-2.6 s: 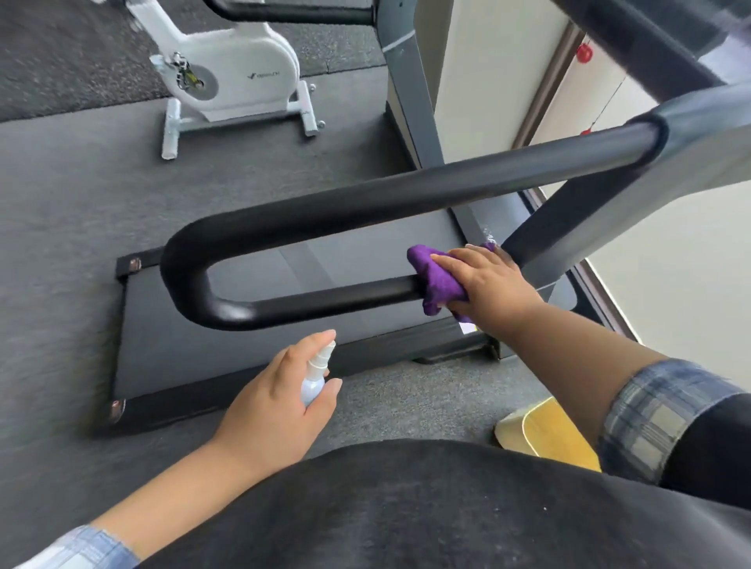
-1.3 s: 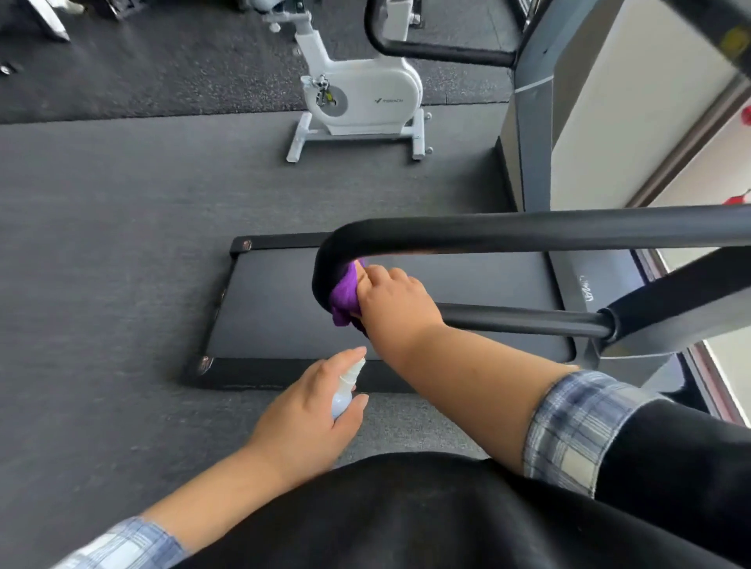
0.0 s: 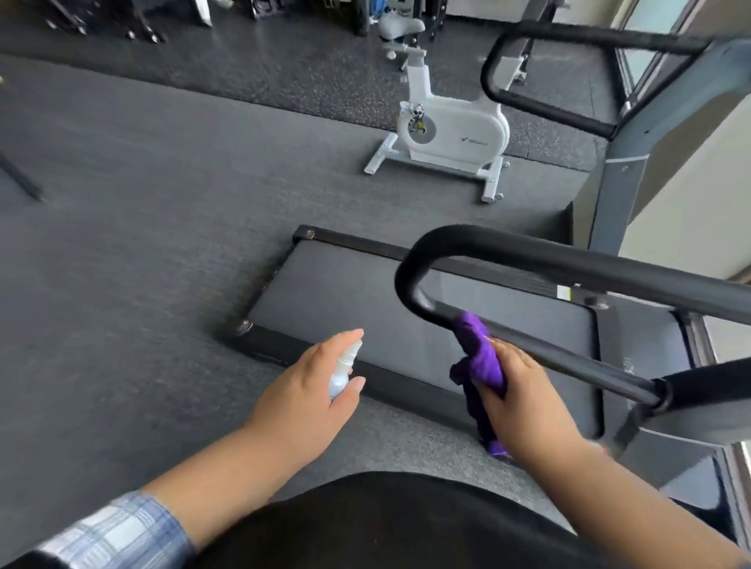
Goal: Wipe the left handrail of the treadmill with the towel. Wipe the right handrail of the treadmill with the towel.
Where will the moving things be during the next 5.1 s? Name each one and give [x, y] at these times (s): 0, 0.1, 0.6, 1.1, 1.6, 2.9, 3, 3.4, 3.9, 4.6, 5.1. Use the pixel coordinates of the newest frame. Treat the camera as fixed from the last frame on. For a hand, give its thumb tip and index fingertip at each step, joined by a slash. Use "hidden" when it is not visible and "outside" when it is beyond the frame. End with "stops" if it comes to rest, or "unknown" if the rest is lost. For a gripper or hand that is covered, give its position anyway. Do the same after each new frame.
purple towel: [480, 375] [381, 365] [33, 232] [64, 98] [68, 47] outside outside outside outside outside outside
small white spray bottle: [343, 371] [283, 361] outside outside outside outside outside outside outside outside outside
left hand: [358, 384]/[357, 333] [301, 375]/[297, 323] [10, 235]/outside outside [1, 36]/outside outside outside outside outside outside outside
right hand: [473, 378]/[463, 361] [375, 350]/[367, 358] outside/[8, 193] [30, 88]/[53, 68] [45, 37]/[60, 23] outside outside outside outside outside outside

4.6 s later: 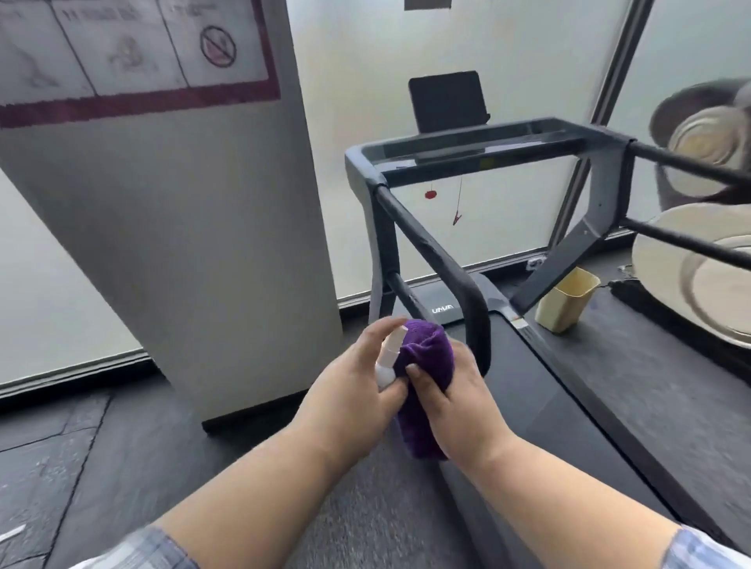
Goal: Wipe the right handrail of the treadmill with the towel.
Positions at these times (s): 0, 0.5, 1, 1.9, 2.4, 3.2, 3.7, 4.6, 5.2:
purple towel: [425, 381] [452, 280] [436, 272] [397, 230] [378, 206] [384, 210] [392, 220] [462, 316] [466, 337]
small white spray bottle: [387, 361] [414, 262] [398, 253] [359, 212] [341, 200] [336, 204] [343, 204] [403, 297] [408, 307]
left hand: [402, 380]/[412, 323] [421, 279]/[434, 232] [409, 266]/[416, 238] [372, 212]/[361, 190] [352, 202]/[346, 179] [345, 209]/[343, 185] [354, 210]/[349, 183] [420, 307]/[418, 273] [424, 317]/[423, 281]
right hand: [410, 365]/[412, 339] [435, 271]/[482, 250] [424, 264]/[455, 241] [391, 219]/[408, 211] [365, 197]/[395, 184] [369, 197]/[397, 186] [385, 213]/[405, 199] [452, 304]/[485, 277] [457, 324]/[502, 299]

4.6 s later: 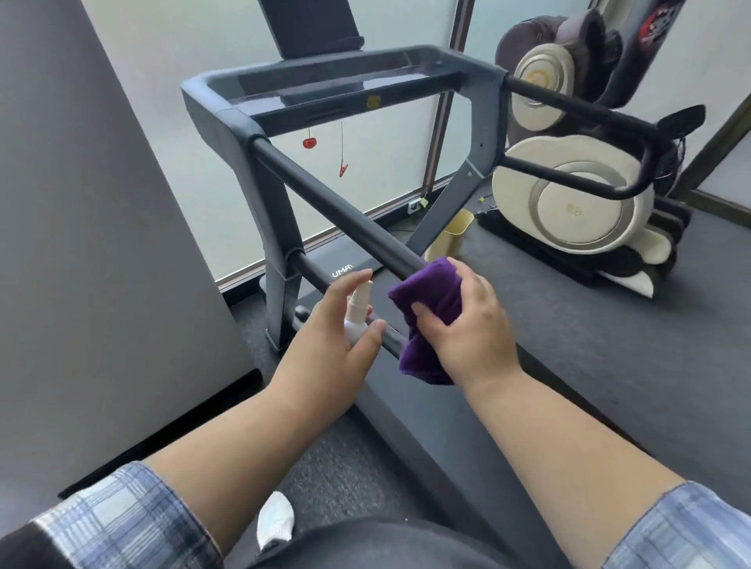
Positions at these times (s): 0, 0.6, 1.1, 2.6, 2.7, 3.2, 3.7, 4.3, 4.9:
purple towel: [428, 317] [435, 339] [395, 291] [344, 227] [364, 242] [429, 307] [439, 353] [389, 267] [289, 190]
small white spray bottle: [357, 317] [371, 332] [343, 271] [326, 244] [349, 265] [382, 354] [381, 379] [354, 330] [246, 231]
left hand: [382, 324]/[374, 279] [396, 340]/[383, 290] [368, 278]/[355, 234] [343, 258]/[344, 211] [367, 280]/[370, 231] [402, 368]/[401, 320] [404, 396]/[401, 342] [377, 344]/[371, 293] [263, 238]/[259, 203]
right hand: [415, 305]/[445, 261] [422, 327]/[465, 282] [372, 266]/[397, 239] [358, 233]/[361, 208] [379, 249]/[380, 220] [409, 308]/[452, 255] [422, 353]/[466, 311] [377, 245]/[400, 212] [266, 180]/[300, 163]

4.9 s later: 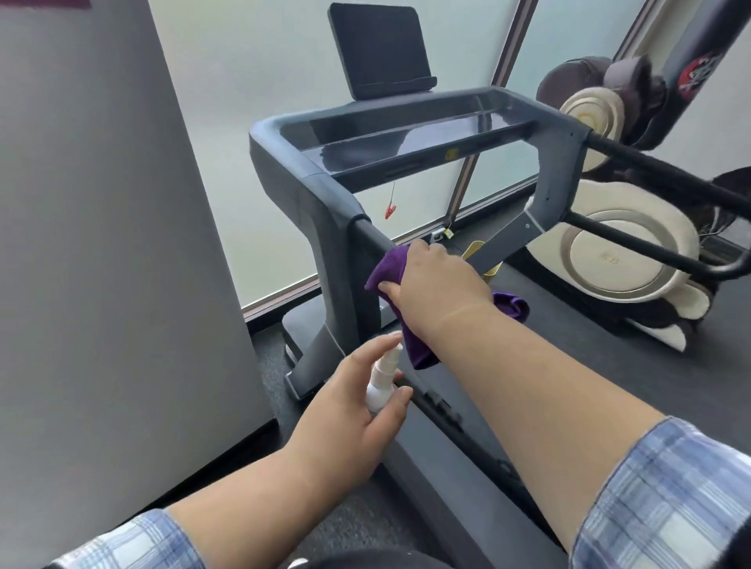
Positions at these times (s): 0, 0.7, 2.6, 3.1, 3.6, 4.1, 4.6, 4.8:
purple towel: [405, 293] [416, 291] [634, 562] outside [493, 557] [522, 516] [554, 393] [499, 354]
small white spray bottle: [383, 381] [395, 276] outside [506, 556] [444, 479] [426, 464] [369, 276] [355, 254]
left hand: [407, 394]/[399, 340] [413, 297]/[414, 242] outside outside/[560, 562] [449, 507]/[488, 468] [438, 492]/[466, 447] [387, 290]/[396, 243] [366, 267]/[378, 224]
right hand: [379, 282]/[417, 258] [421, 290]/[437, 272] outside/[601, 532] [607, 550]/[643, 556] [544, 551]/[538, 545] [523, 500]/[553, 483] [537, 392]/[599, 349] [483, 364]/[518, 314]

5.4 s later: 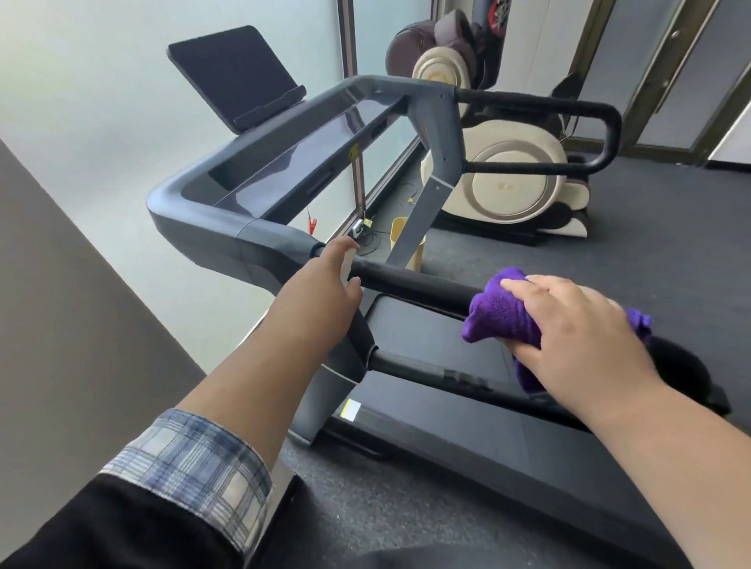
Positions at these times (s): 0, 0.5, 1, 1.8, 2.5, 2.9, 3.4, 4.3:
purple towel: [507, 317] [568, 450] [678, 501] [729, 371] [548, 335] [417, 302] [344, 284] [337, 278]
small white spray bottle: [347, 267] [497, 314] [611, 331] [658, 420] [531, 389] [383, 383] [282, 344] [284, 339]
left hand: [352, 276]/[353, 243] [498, 324]/[511, 280] [614, 346]/[629, 298] [678, 426]/[659, 363] [556, 390]/[524, 339] [408, 381]/[375, 335] [310, 347]/[283, 300] [310, 349]/[295, 299]
right hand: [506, 344]/[512, 288] [567, 466]/[565, 390] [656, 508]/[661, 420] [741, 377]/[706, 317] [517, 340]/[532, 297] [383, 302]/[404, 264] [314, 283]/[325, 234] [309, 283]/[330, 237]

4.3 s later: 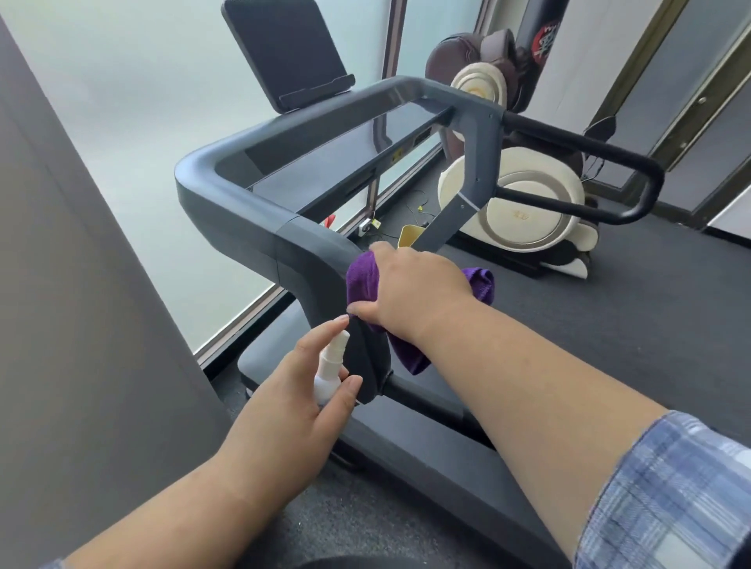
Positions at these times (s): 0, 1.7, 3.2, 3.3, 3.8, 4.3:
purple towel: [380, 299] [703, 527] [696, 444] [657, 420] [437, 320] [390, 292]
small white spray bottle: [330, 371] hidden [728, 514] [668, 486] [398, 386] [382, 346]
left hand: [358, 388]/[349, 326] outside [728, 528]/outside [668, 499]/[705, 445] [418, 397]/[415, 340] [399, 356]/[398, 302]
right hand: [350, 299]/[378, 251] [688, 528]/[698, 475] [684, 457]/[689, 386] [639, 438]/[643, 366] [409, 332]/[444, 292] [384, 307]/[405, 265]

